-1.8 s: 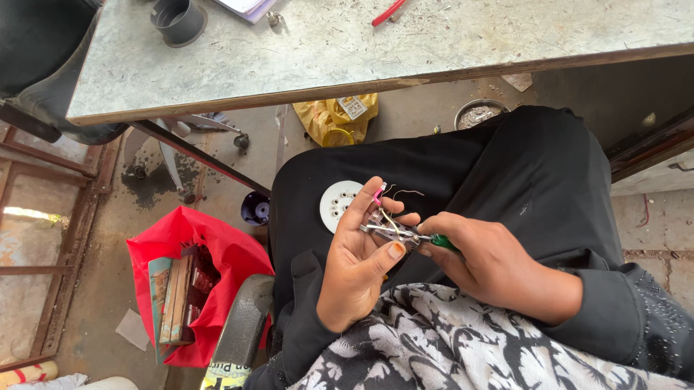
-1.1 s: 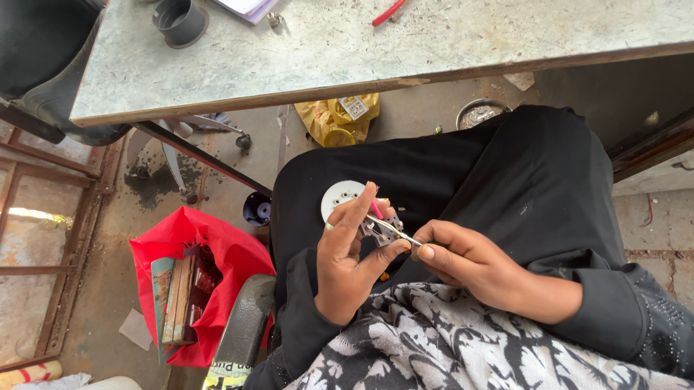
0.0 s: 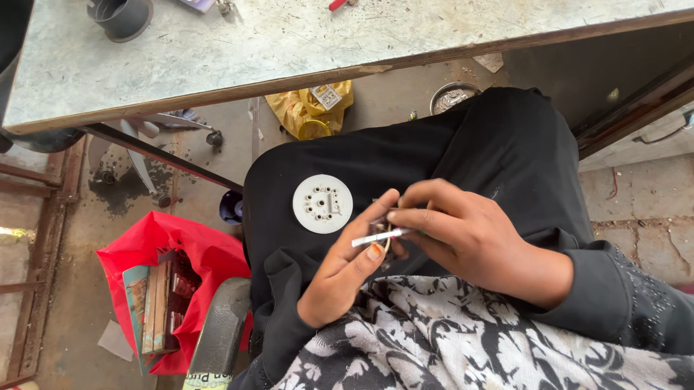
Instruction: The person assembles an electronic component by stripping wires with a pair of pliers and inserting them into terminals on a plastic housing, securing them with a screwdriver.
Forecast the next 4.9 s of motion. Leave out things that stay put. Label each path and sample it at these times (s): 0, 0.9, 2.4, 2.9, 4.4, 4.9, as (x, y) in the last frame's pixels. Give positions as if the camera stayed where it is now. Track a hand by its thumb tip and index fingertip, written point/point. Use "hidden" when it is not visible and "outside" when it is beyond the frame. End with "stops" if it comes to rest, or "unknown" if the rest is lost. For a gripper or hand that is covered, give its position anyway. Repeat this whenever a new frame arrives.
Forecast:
plastic component with pink and white wires: (383, 231) (375, 230) (391, 221) (388, 221) (336, 218) (360, 235)
green-handled screwdriver: (399, 232) (421, 203) (417, 209) (416, 209) (409, 212) (401, 191)
left hand: (376, 249)/(389, 202) (359, 220)/(386, 215) (397, 247)/(392, 201) (384, 238)/(391, 199) (331, 228)/(331, 193) (372, 242)/(366, 227)
right hand: (406, 239)/(395, 217) (411, 214)/(396, 214) (401, 223)/(403, 225) (403, 232)/(407, 233) (425, 209)/(413, 200) (415, 255)/(401, 234)

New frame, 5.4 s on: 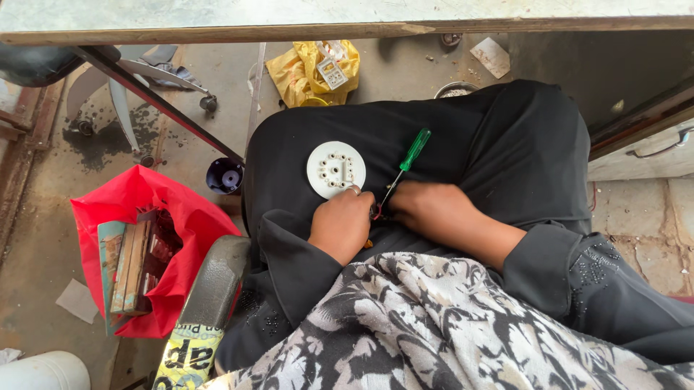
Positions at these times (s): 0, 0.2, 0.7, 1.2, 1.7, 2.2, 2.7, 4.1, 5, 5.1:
plastic component with pink and white wires: (372, 210) (363, 198) (356, 194) (323, 188) (360, 199) (373, 183) (346, 190) (372, 201) (376, 214) (373, 213)
green-handled screwdriver: (407, 165) (407, 165) (416, 152) (412, 177) (389, 177) (423, 153) (426, 179) (436, 192) (432, 182) (426, 188)
left hand: (362, 212)/(365, 209) (358, 200)/(358, 199) (370, 196)/(369, 187) (330, 179)/(342, 162) (334, 173)/(387, 183) (374, 183)/(387, 165) (312, 175)/(368, 167) (390, 232)/(385, 169) (352, 198)/(405, 186) (348, 195)/(402, 188)
right hand: (401, 219)/(394, 208) (398, 218)/(394, 213) (403, 193)/(402, 179) (429, 176)/(411, 164) (382, 203)/(370, 167) (392, 185)/(398, 189) (395, 211)/(392, 176) (406, 211)/(402, 193) (398, 200)/(400, 186) (394, 202)/(393, 187)

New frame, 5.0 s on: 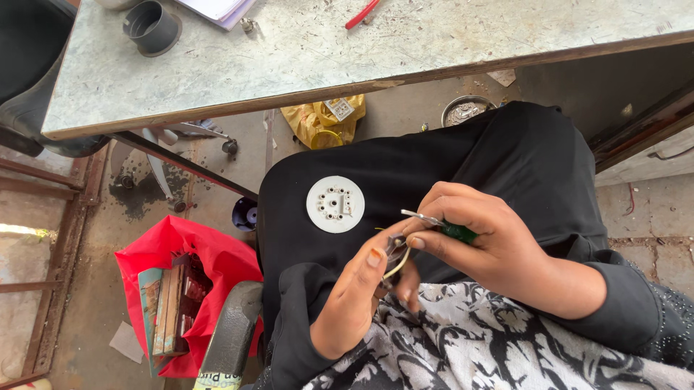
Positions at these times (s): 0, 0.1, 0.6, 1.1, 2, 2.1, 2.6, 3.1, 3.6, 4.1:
plastic component with pink and white wires: (395, 258) (392, 257) (388, 254) (334, 225) (352, 209) (354, 211) (357, 213) (347, 214) (385, 244) (341, 221)
green-handled screwdriver: (446, 226) (440, 233) (392, 249) (408, 217) (410, 190) stops
pliers with red and yellow handles: (367, 11) (367, 11) (367, 11) (367, 11) outside outside (330, 228) (360, 222) (405, 270) (393, 252)
left hand: (370, 247)/(422, 226) (366, 243)/(419, 227) (392, 250)/(408, 238) (304, 207)/(344, 195) (321, 193)/(352, 182) (320, 194)/(353, 186) (382, 222)/(380, 174) (349, 205)/(362, 192) (390, 260)/(409, 228) (305, 201)/(352, 180)
right hand: (415, 243)/(415, 229) (411, 245)/(409, 231) (396, 265)/(382, 241) (419, 214)/(412, 195) outside outside (486, 206)/(458, 201) (454, 200)/(406, 199) (451, 306)/(381, 287) (429, 266)/(411, 220)

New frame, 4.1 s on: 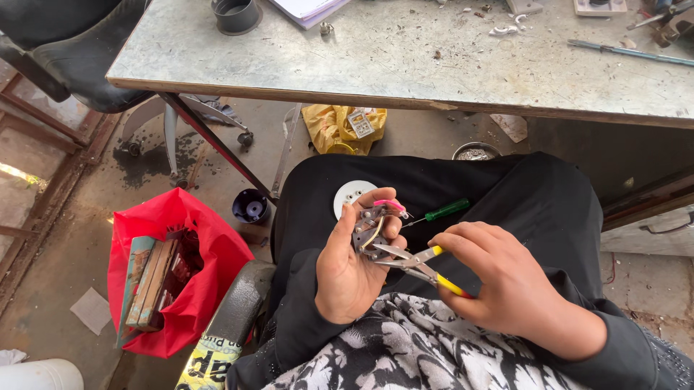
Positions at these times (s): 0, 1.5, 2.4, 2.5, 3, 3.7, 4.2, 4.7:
plastic component with pink and white wires: (371, 230) (371, 236) (367, 238) (369, 240) (376, 243) (382, 238) (399, 253) (406, 252)
pliers with red and yellow handles: (425, 266) (413, 273) (417, 270) (418, 274) (425, 288) (439, 250) (436, 253) (447, 261)
left hand: (340, 204)/(388, 194) (348, 255)/(382, 214) (325, 239)/(379, 218) (335, 257)/(383, 221) (348, 245)/(394, 232) (342, 221)/(392, 212) (371, 231)/(424, 228) (387, 228)/(428, 230)
right hand: (443, 290)/(435, 243) (407, 295)/(417, 271) (408, 307)/(415, 268) (406, 306)/(412, 263) (421, 318)/(426, 324) (428, 275)/(440, 238) (430, 275)/(438, 249) (442, 293)/(448, 295)

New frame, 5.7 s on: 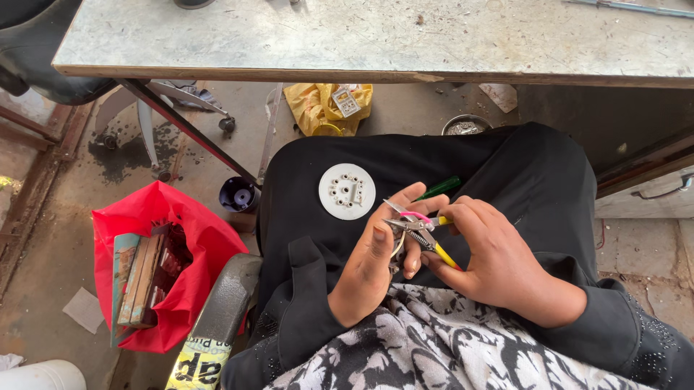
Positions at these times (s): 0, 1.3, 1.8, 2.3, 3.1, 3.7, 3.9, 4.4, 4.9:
plastic component with pink and white wires: (399, 241) (387, 228) (382, 225) (380, 229) (372, 216) (383, 224) (383, 227) (378, 215) (394, 197)
pliers with red and yellow handles: (430, 234) (431, 242) (431, 240) (451, 258) (428, 257) (419, 255) (420, 255) (427, 264) (445, 242)
left hand: (376, 226)/(417, 187) (367, 195)/(418, 200) (364, 190)/(413, 201) (360, 180)/(411, 195) (351, 190)/(383, 174) (364, 195)/(399, 180) (363, 192)/(399, 180) (356, 190)/(388, 168) (393, 210)/(393, 177)
right hand: (428, 260)/(441, 222) (431, 278)/(425, 254) (425, 270)/(442, 262) (447, 287)/(440, 277) (433, 285)/(438, 246) (426, 277)/(428, 233) (421, 275)/(428, 242) (420, 289)/(432, 285) (439, 269)/(447, 259)

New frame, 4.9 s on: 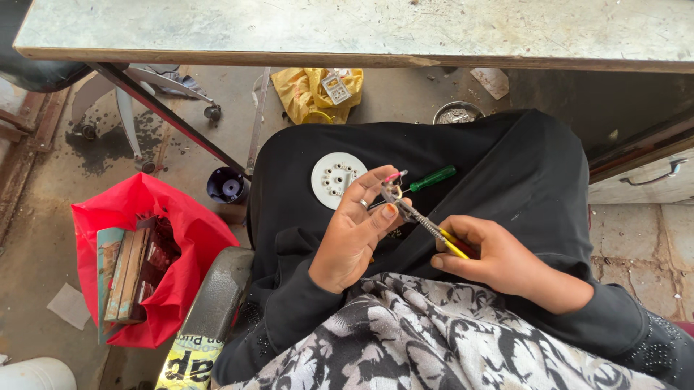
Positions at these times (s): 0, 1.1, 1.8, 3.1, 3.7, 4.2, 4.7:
plastic component with pink and white wires: (391, 193) (392, 198) (402, 214) (416, 221) (368, 209) (389, 213) (417, 229)
pliers with red and yellow handles: (442, 237) (437, 242) (444, 243) (449, 239) (439, 231) (456, 213) (465, 205)
left hand: (391, 207)/(390, 172) (372, 195)/(388, 167) (404, 242)/(412, 185) (418, 244)/(427, 196) (363, 206)/(374, 186) (392, 216)/(399, 199) (420, 240)/(420, 225)
right hand: (436, 265)/(444, 255) (436, 277)/(434, 250) (443, 281)/(438, 245) (448, 260)/(448, 239) (445, 261)/(446, 216) (452, 232)/(457, 201) (435, 232)/(432, 222)

